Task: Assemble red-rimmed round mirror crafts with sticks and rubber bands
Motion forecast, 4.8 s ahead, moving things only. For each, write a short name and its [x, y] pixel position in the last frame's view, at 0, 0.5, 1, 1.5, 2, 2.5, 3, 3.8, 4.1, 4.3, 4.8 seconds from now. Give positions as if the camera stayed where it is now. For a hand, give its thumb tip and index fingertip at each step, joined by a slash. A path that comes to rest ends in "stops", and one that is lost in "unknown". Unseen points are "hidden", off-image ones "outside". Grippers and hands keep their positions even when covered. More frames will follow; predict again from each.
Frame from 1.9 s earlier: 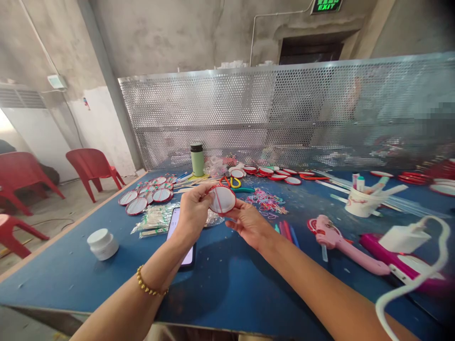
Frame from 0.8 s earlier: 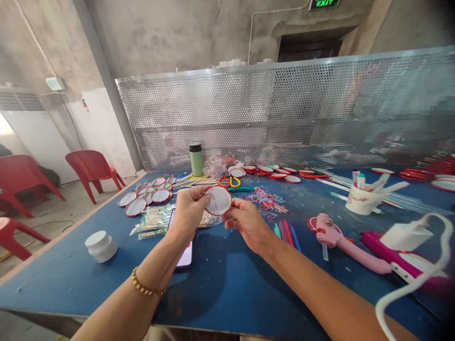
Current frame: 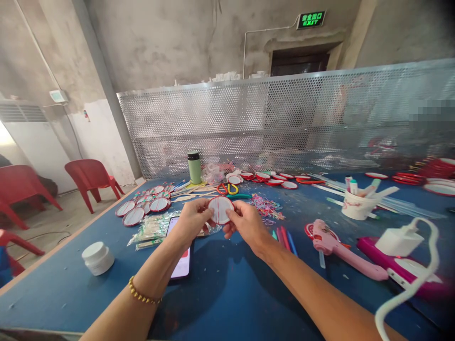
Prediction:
red-rimmed round mirror: [221, 210] [218, 222] [228, 236] [229, 237] [230, 237] [231, 239] [231, 239] [232, 241] stops
left hand: [218, 211]/[222, 210] [213, 216]/[214, 221] [221, 230]/[229, 226] [222, 230]/[230, 226] [222, 229]/[230, 228] [221, 230]/[230, 228] [222, 230]/[231, 228] [223, 230]/[233, 228] stops
right hand: [224, 209]/[223, 211] [234, 205]/[238, 215] [274, 207]/[270, 207] [283, 203]/[279, 202] unknown

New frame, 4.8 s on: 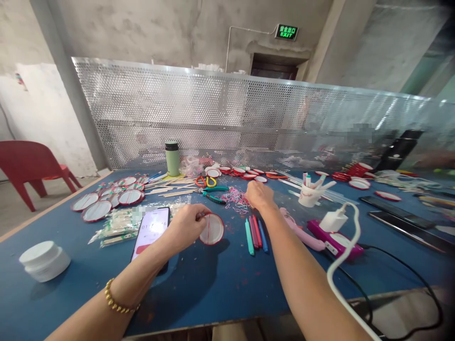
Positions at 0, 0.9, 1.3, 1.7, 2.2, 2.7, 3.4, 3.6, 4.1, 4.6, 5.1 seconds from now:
red-rimmed round mirror: [211, 229] [212, 230] [213, 231] [214, 230] [207, 226] [203, 230] [202, 227] [202, 229] [201, 231] [202, 230] [196, 220]
small rubber band: hidden hidden hidden [239, 186] [209, 201] [206, 203] [206, 200] [207, 202] [207, 204] [209, 200] [199, 193]
left hand: [201, 220]/[213, 217] [202, 221]/[213, 219] [203, 221]/[214, 218] [203, 221]/[215, 213] [202, 214]/[215, 213] [205, 207]/[206, 209] [202, 206]/[206, 207] [205, 205]/[207, 206] [203, 209]/[205, 210] [204, 205]/[205, 208] [192, 193]/[198, 194]
right hand: [244, 194]/[247, 190] [239, 199]/[241, 196] [250, 190]/[248, 191] [240, 184]/[239, 188] [210, 202]/[211, 207] [208, 204]/[205, 204] [211, 202]/[208, 199] [210, 202]/[209, 198] [209, 205]/[205, 208] [221, 191]/[222, 199] [206, 199]/[201, 196]

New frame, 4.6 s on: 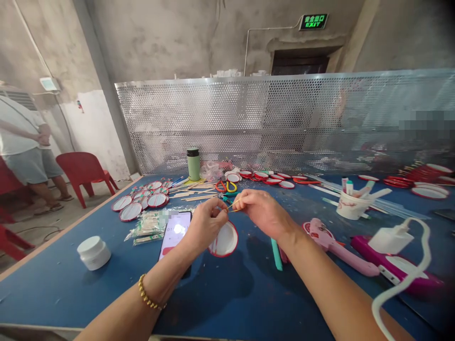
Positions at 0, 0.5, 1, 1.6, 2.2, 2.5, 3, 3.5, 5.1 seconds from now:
red-rimmed round mirror: [223, 239] [218, 228] [217, 225] [224, 218] [225, 218] [223, 208] [213, 198] [212, 197] [221, 210]
small rubber band: [230, 208] [220, 200] [213, 213] [221, 215] [222, 217] [219, 207] hidden hidden hidden
left hand: [225, 213]/[226, 216] [213, 200]/[219, 201] [209, 191]/[212, 198] [220, 211]/[218, 218] [221, 212]/[218, 219] [217, 202]/[215, 210] [208, 196]/[205, 202] [207, 196]/[207, 201] [212, 203]/[210, 212]
right hand: [243, 200]/[244, 208] [228, 207]/[222, 204] [216, 214]/[209, 206] [222, 214]/[216, 202] [220, 213]/[216, 206] [227, 198]/[226, 209] [221, 201]/[221, 204] [222, 201]/[220, 201] [233, 195]/[230, 207]

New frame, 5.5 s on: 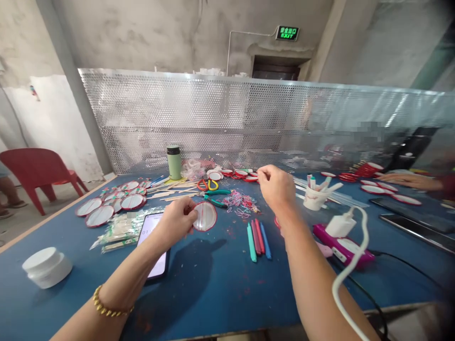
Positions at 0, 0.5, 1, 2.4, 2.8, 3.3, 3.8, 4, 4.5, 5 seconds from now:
red-rimmed round mirror: [204, 216] [212, 224] [213, 223] [213, 226] [214, 225] [211, 221] [203, 228] [206, 234] [201, 232] [199, 228]
small rubber band: hidden hidden hidden hidden [240, 187] [213, 203] [207, 207] [209, 207] [206, 208] [206, 205]
left hand: [194, 214]/[196, 215] [201, 224]/[206, 222] [201, 224]/[206, 222] [202, 224]/[206, 224] [204, 222]/[208, 221] [201, 220]/[210, 211] [205, 206]/[201, 218] [210, 208]/[209, 214] [202, 211]/[206, 213] [197, 206]/[202, 207]
right hand: [259, 173]/[257, 175] [252, 199]/[255, 195] [242, 201]/[246, 195] [237, 201]/[240, 195] [243, 190]/[239, 189] [217, 202]/[214, 205] [209, 206]/[207, 208] [214, 206]/[210, 210] [208, 207]/[210, 212] [212, 203]/[212, 212]

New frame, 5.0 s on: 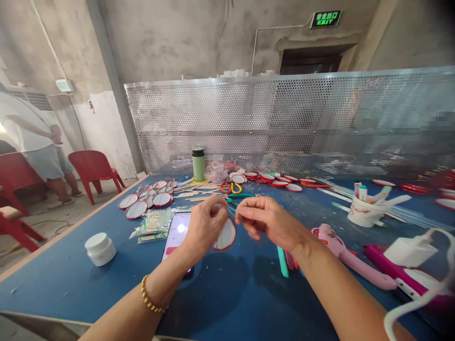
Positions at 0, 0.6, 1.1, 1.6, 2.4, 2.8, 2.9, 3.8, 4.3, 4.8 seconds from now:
red-rimmed round mirror: [223, 233] [221, 230] [220, 227] [229, 215] [228, 211] [219, 200] [218, 200] [218, 200] [226, 205] [231, 216]
small rubber band: [232, 210] [223, 207] [217, 217] [227, 214] [225, 210] hidden hidden hidden hidden hidden
left hand: [222, 211]/[227, 212] [219, 195]/[220, 200] [215, 191]/[215, 201] [227, 211]/[222, 218] [225, 207]/[221, 214] [217, 199]/[213, 206] [215, 198]/[212, 205] [216, 198]/[214, 205] [224, 205]/[221, 209] [225, 212]/[222, 220]
right hand: [239, 210]/[239, 219] [227, 218]/[221, 209] [222, 217]/[215, 208] [231, 210]/[227, 196] [227, 212]/[221, 205] [230, 200]/[228, 211] [229, 199]/[228, 211] [233, 198]/[229, 210] [242, 195]/[242, 203] [238, 200]/[234, 204]

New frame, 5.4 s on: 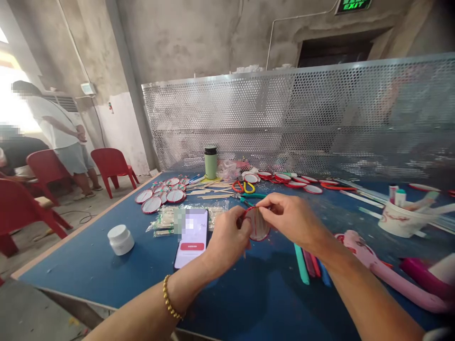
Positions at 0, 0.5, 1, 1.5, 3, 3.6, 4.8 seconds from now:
left hand: [248, 221]/[250, 229] [246, 222]/[248, 231] [247, 221]/[248, 229] [247, 221]/[249, 227] [256, 213]/[248, 223] stops

